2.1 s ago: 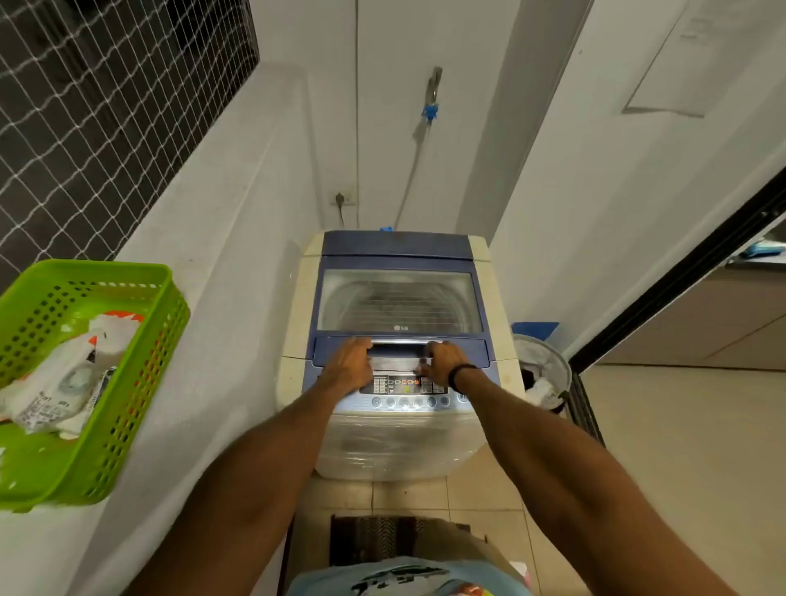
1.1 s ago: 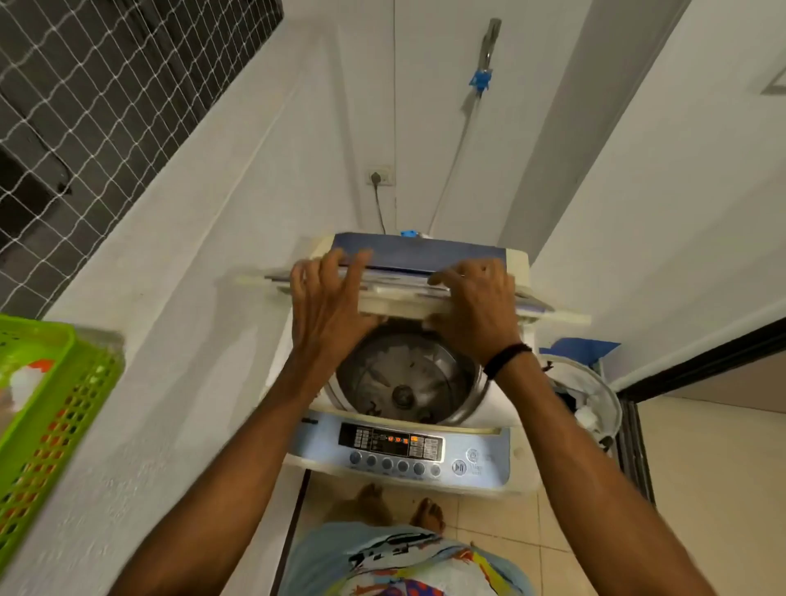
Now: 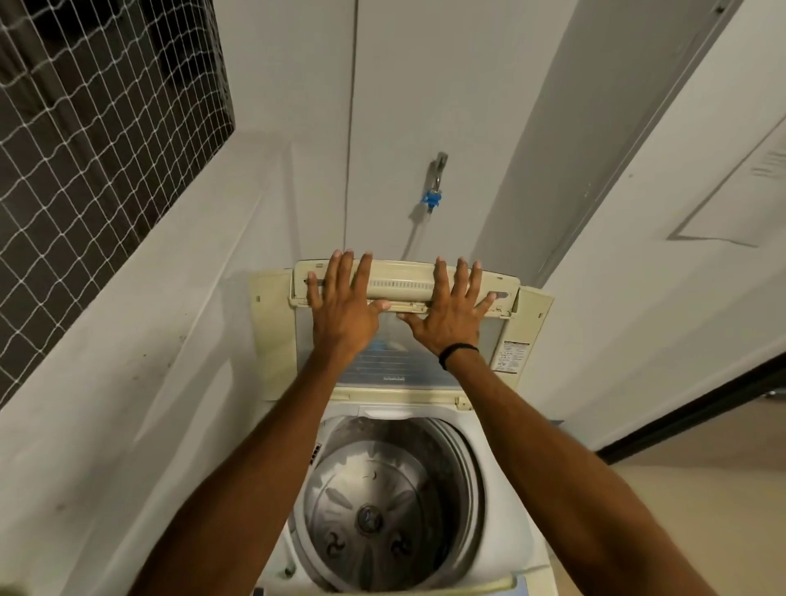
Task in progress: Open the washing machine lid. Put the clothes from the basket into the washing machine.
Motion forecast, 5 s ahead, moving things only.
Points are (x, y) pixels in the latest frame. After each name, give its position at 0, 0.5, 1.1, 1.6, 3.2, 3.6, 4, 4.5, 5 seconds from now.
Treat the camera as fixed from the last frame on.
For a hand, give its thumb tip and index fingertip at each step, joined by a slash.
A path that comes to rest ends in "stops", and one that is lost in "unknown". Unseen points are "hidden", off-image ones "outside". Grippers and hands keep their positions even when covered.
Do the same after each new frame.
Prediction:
washing machine lid: (398, 332) (401, 342) (438, 353) stops
large white garment: (556, 532) (556, 532) (556, 532) (556, 532) (597, 520) (587, 507) (519, 481) (396, 483) (391, 490)
left hand: (387, 303)/(364, 257) (391, 334)/(354, 293) (459, 508)/(430, 477) outside unknown
right hand: (399, 314)/(442, 266) (436, 359)/(456, 301) (522, 492)/(519, 494) outside (643, 500)/(636, 511) (655, 466)/(632, 458) (621, 481)/(594, 470) (493, 498)/(475, 467) (602, 525)/(613, 530)

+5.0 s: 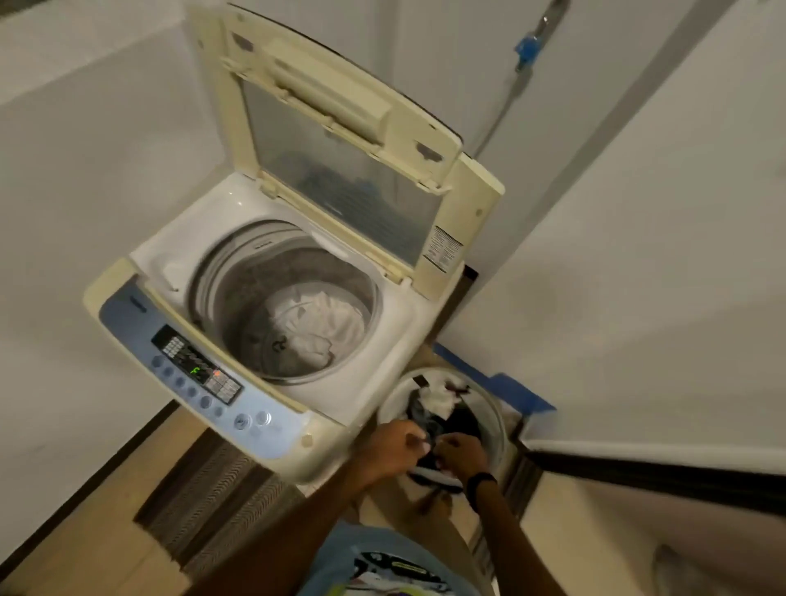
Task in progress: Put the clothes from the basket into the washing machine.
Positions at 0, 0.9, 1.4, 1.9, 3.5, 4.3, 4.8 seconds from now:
small cream cloth: (438, 399) (446, 395) (475, 430) (406, 354) hidden (329, 320) (329, 320)
light blue jeans: (424, 418) (424, 418) (424, 418) hidden (418, 429) (457, 425) (406, 359)
left hand: (424, 450)/(421, 451) (409, 442)/(412, 432) unknown
right hand: (444, 457)/(444, 464) (436, 401)/(434, 402) (507, 425)/(494, 434) (434, 356)/(453, 330) (444, 427)/(458, 425) (505, 452)/(505, 442) unknown

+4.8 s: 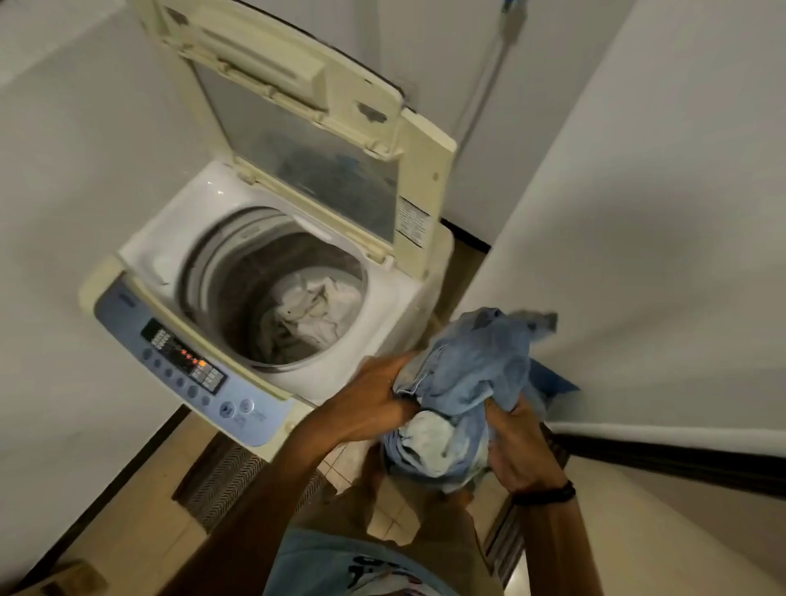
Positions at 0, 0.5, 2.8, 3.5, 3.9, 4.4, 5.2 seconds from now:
light blue jeans: (405, 341) (328, 256) (287, 294) stops
black garment: (475, 413) (475, 413) (475, 413) (475, 413) (475, 413) (475, 413) (452, 424)

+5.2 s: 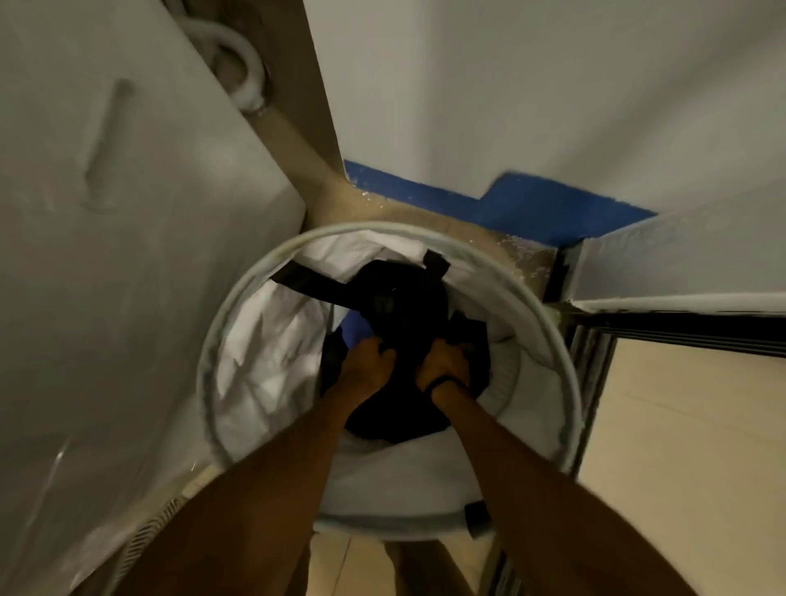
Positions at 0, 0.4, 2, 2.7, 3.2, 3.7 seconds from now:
black garment: (399, 369) (391, 422) hidden hidden hidden hidden
bunch of grey and blue clothes: (356, 327) (356, 327) (356, 327) (356, 327) (356, 327) (385, 350)
left hand: (387, 351)/(388, 359) outside unknown
right hand: (417, 354)/(427, 351) outside unknown

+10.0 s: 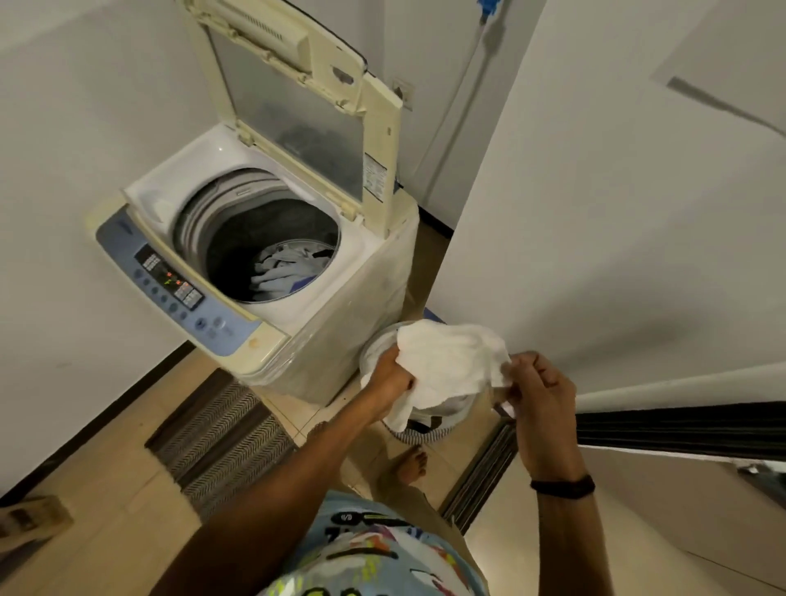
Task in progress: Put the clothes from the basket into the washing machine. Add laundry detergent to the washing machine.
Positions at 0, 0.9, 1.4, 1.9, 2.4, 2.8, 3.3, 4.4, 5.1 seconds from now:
white cloth: (445, 365) (242, 310) (222, 251) (271, 222) (274, 245) stops
white detergent drawer: (301, 190) (301, 190) (301, 190) (301, 190) (301, 190) (301, 190) (301, 190) (290, 182) (283, 188)
left hand: (405, 368)/(411, 350) (99, 300)/(145, 311) (103, 215)/(128, 212) (192, 192)/(206, 196) (190, 212)/(198, 211) (197, 221)/(197, 216) (262, 174)/(268, 191) (284, 168)/(278, 176) (257, 196)/(259, 204)
right hand: (497, 363)/(497, 376) (108, 301)/(160, 280) (141, 223)/(164, 222) (220, 206)/(229, 211) (229, 239)/(225, 237) (233, 235)/(232, 237) (293, 185)/(289, 198) (297, 181)/(299, 199) (267, 225)/(262, 226)

